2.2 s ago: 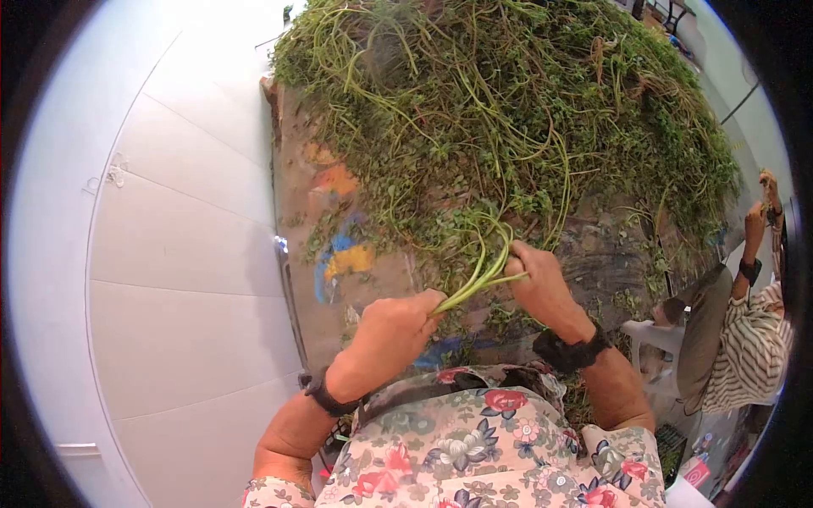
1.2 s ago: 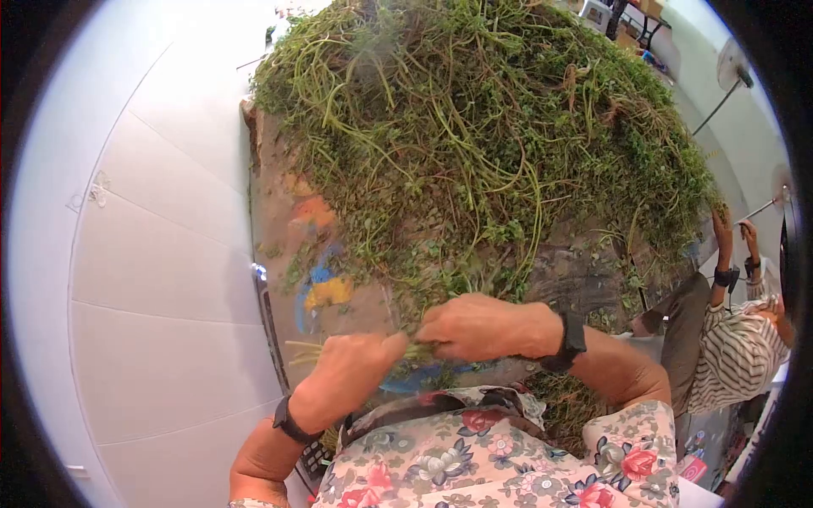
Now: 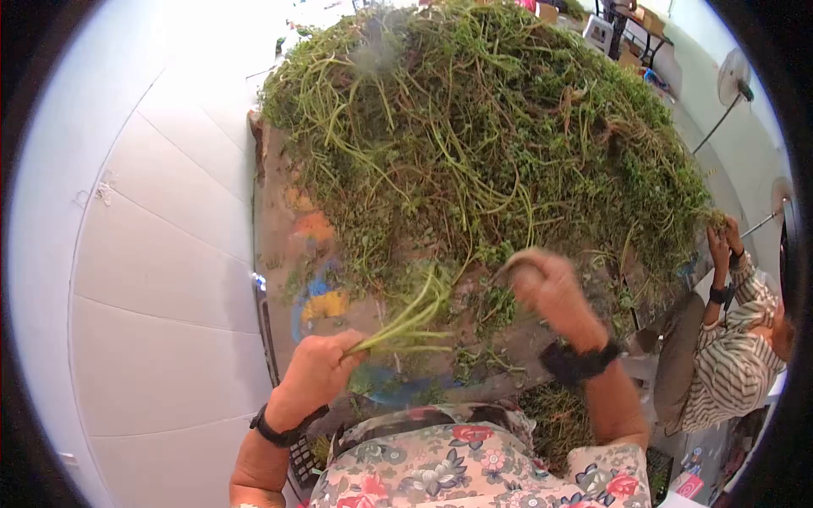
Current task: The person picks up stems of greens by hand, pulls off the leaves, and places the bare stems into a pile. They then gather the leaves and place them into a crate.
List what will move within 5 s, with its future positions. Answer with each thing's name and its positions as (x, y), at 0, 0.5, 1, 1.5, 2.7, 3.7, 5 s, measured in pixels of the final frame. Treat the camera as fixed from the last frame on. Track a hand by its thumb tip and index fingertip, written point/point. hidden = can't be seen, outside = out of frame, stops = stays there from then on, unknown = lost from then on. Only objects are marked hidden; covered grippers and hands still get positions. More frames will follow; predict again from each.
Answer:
bunch of green stems: (387, 334) (348, 353) (323, 327) (349, 266) (306, 305) (291, 301) (233, 336)
handful of green leaves: hidden hidden (585, 257) (548, 307) hidden hidden (516, 320)
left hand: (364, 354)/(365, 345) (326, 367)/(329, 355) (315, 358)/(318, 356) (350, 287)/(363, 292) (300, 292)/(308, 289) (294, 293)/(302, 293) (240, 331)/(251, 333)
right hand: (514, 284)/(508, 269) (470, 338)/(461, 328) (587, 231)/(574, 226) (542, 287)/(538, 265) (468, 278)/(461, 264) (405, 336)/(400, 324) (503, 296)/(502, 296)

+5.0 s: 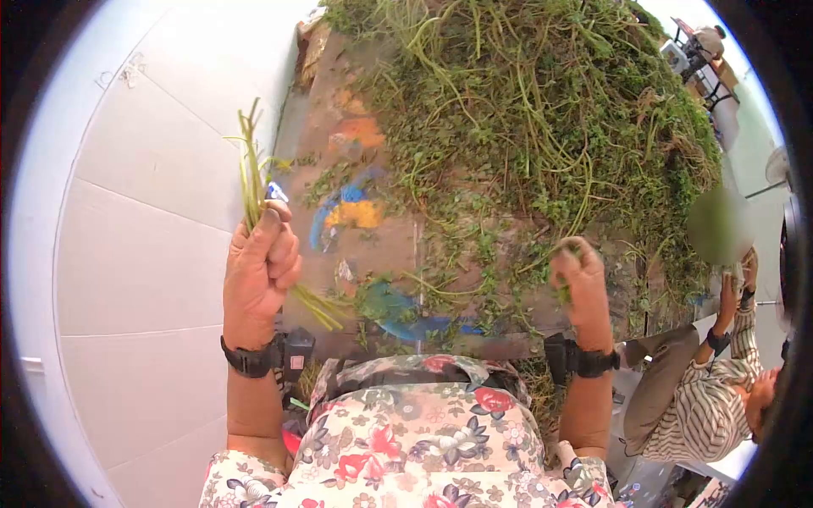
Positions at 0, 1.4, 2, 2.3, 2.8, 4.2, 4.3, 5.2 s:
bunch of green stems: (258, 216) (282, 266) (288, 261) stops
curved leafy sprig: hidden hidden (473, 164) (480, 167) (418, 178) (403, 233) stops
left hand: (269, 211)/(283, 216) (286, 251)/(288, 257) (299, 248)/(296, 254) stops
right hand: (560, 251)/(556, 250) (444, 151)/(432, 130) (463, 268)/(454, 232) (506, 157)/(520, 146) (463, 205)/(464, 187) (572, 206)/(578, 191) (604, 179)/(609, 171) (507, 35)/(505, 46)

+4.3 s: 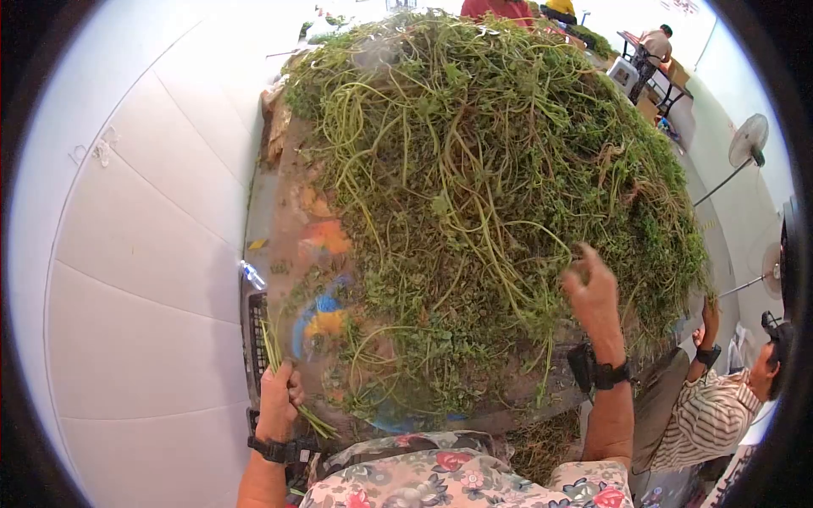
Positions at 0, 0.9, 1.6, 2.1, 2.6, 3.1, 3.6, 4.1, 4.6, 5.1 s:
large branched plant with reddish root: hidden (463, 135) (586, 169) (639, 212) (512, 253) (511, 268) stops
right hand: (566, 269)/(572, 255) (464, 126)/(462, 135) (653, 225)/(641, 211) (687, 238)/(705, 217) (561, 273)/(560, 249) (574, 371)/(563, 366) (562, 359)/(562, 347) (577, 357)/(575, 345) stops

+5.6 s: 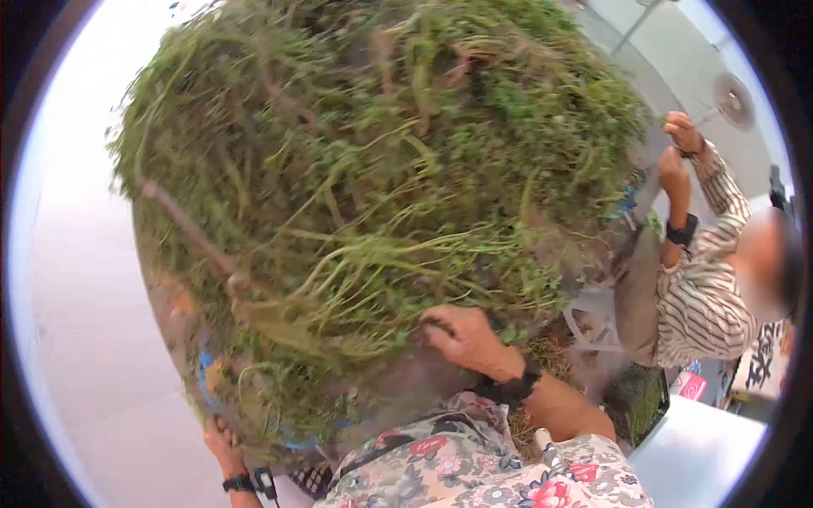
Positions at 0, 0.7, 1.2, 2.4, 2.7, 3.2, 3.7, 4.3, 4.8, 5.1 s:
bunch of green stems: (218, 425) (210, 427) (207, 429) outside outside hidden hidden hidden hidden hidden
large branched plant with reddish root: (260, 298) (260, 298) (260, 298) (260, 298) (260, 298) (260, 298) (260, 298) (256, 283) (230, 277) (231, 279)
left hand: (208, 414)/(216, 417) (209, 418)/(213, 422) (206, 418)/(211, 423) outside outside (197, 465)/(202, 458) (208, 396)/(211, 377) (232, 329)/(222, 296) (215, 352)/(218, 323) (229, 362)/(220, 334)
right hand: (430, 332)/(427, 317) (430, 311)/(431, 302) (429, 314)/(428, 305) (435, 289)/(446, 259) (427, 293)/(437, 266) (419, 317)/(420, 311) (428, 348)/(423, 339) (256, 310)/(255, 272) (209, 290)/(211, 281) (210, 288)/(213, 284)

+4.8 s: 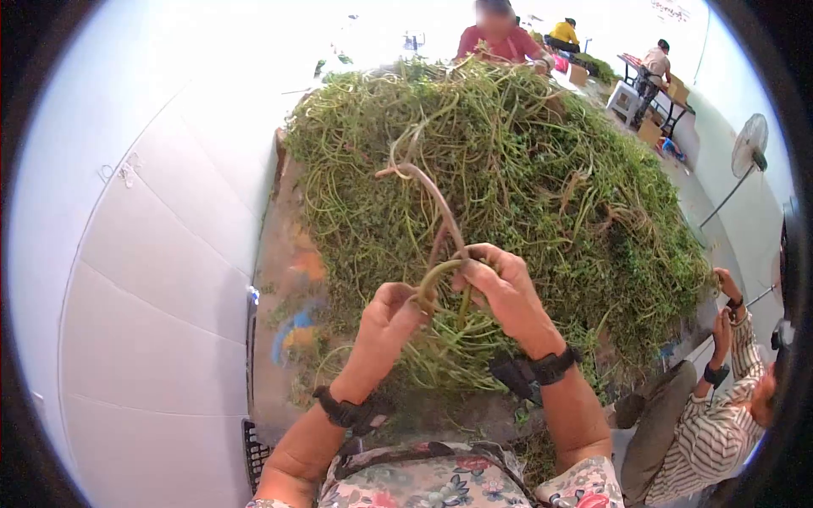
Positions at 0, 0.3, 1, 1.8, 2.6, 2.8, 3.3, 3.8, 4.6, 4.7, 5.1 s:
large branched plant with reddish root: (447, 267) (446, 268) (440, 286) (431, 288) (444, 287) (441, 287) (434, 289) (438, 295) (434, 285) (425, 285) (411, 302)
left hand: (415, 304)/(420, 289) (412, 318)/(414, 297) (396, 323)/(410, 310) (388, 319)/(396, 311) (423, 323)/(428, 311) (429, 326)/(432, 316) (424, 318)/(423, 318) (429, 334)/(431, 327) (409, 314)/(416, 323) (394, 313)/(402, 322) (373, 329)/(378, 311)
right hand: (468, 261)/(457, 258) (471, 260)/(457, 261) (449, 325)/(454, 306) (447, 337)/(440, 327) (438, 362)/(447, 344) (441, 353)/(453, 335) (443, 353)/(447, 344) (458, 345)/(460, 340) (531, 273)/(524, 264) (554, 265)/(541, 262) (521, 287)/(514, 284)

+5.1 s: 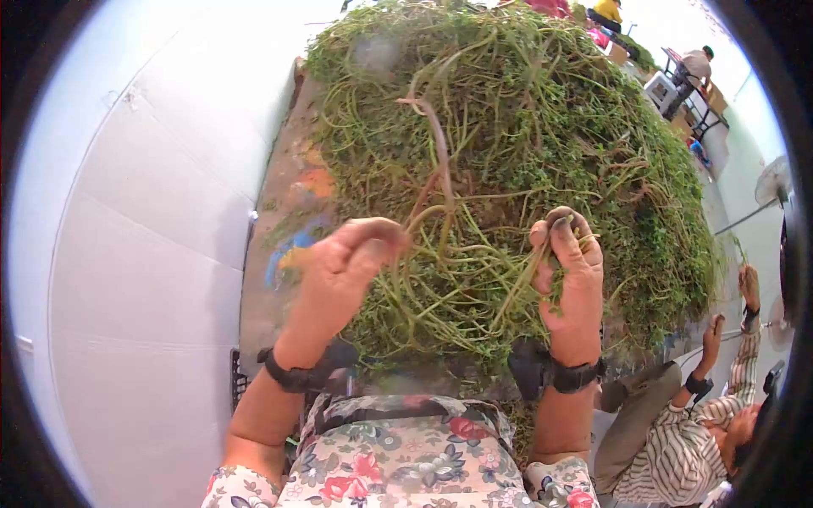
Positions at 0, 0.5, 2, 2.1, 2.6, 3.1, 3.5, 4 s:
large branched plant with reddish root: (432, 222) (423, 226) (478, 189) (477, 187) (529, 188) (495, 201) (463, 202) (473, 200)
long green stems with leafy tips: hidden (347, 272) (375, 294) (390, 295) (430, 313) (309, 329) (389, 280) (403, 279)
left hand: (387, 245)/(394, 226) (331, 277)/(339, 279) (397, 276)/(436, 281) (410, 280)/(432, 299) (403, 272)/(418, 286) (215, 208)/(234, 211) (400, 252)/(404, 254) (408, 248)/(420, 244)
right hand: (565, 220)/(555, 217) (489, 284)/(479, 280) (447, 210)/(437, 201) (452, 211)/(437, 202) (518, 201)/(509, 211) (473, 231)/(468, 225) (443, 222)/(437, 217) (451, 216)/(445, 208)

